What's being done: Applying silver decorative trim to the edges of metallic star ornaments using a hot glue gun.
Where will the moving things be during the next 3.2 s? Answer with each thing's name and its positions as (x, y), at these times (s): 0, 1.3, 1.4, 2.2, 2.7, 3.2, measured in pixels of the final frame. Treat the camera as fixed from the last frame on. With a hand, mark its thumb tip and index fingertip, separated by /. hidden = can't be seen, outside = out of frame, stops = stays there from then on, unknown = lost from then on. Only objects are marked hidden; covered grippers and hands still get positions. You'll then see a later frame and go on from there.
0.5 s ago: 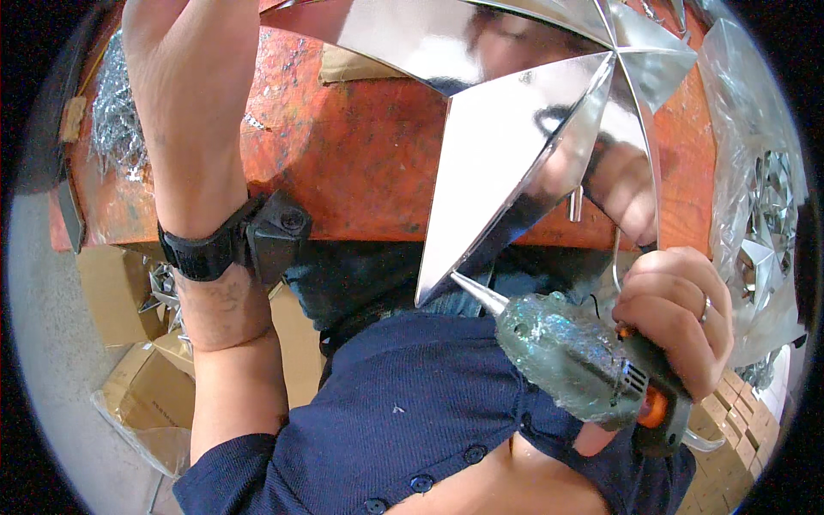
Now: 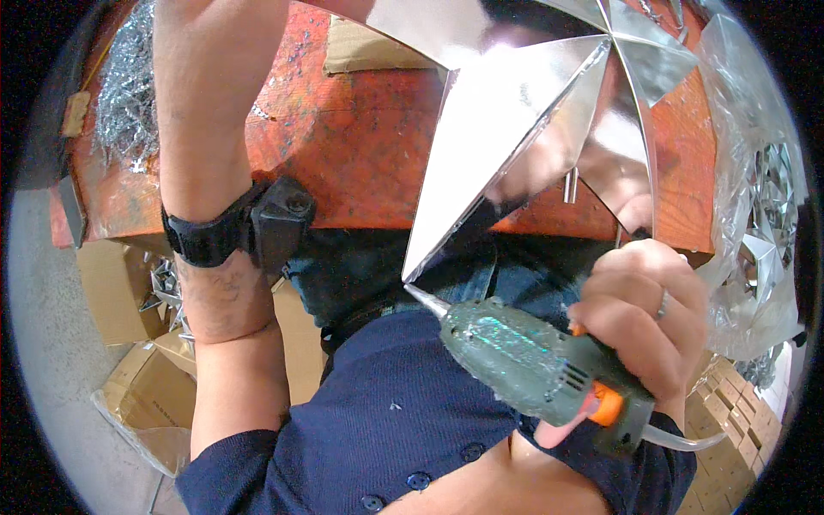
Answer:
green hot glue gun: (541, 367) (716, 133) stops
left hand: outside (177, 67)/(184, 44) (180, 75)/(183, 59) unknown
right hand: (574, 356)/(609, 314) (722, 178)/(706, 124) (731, 184)/(719, 130) unknown

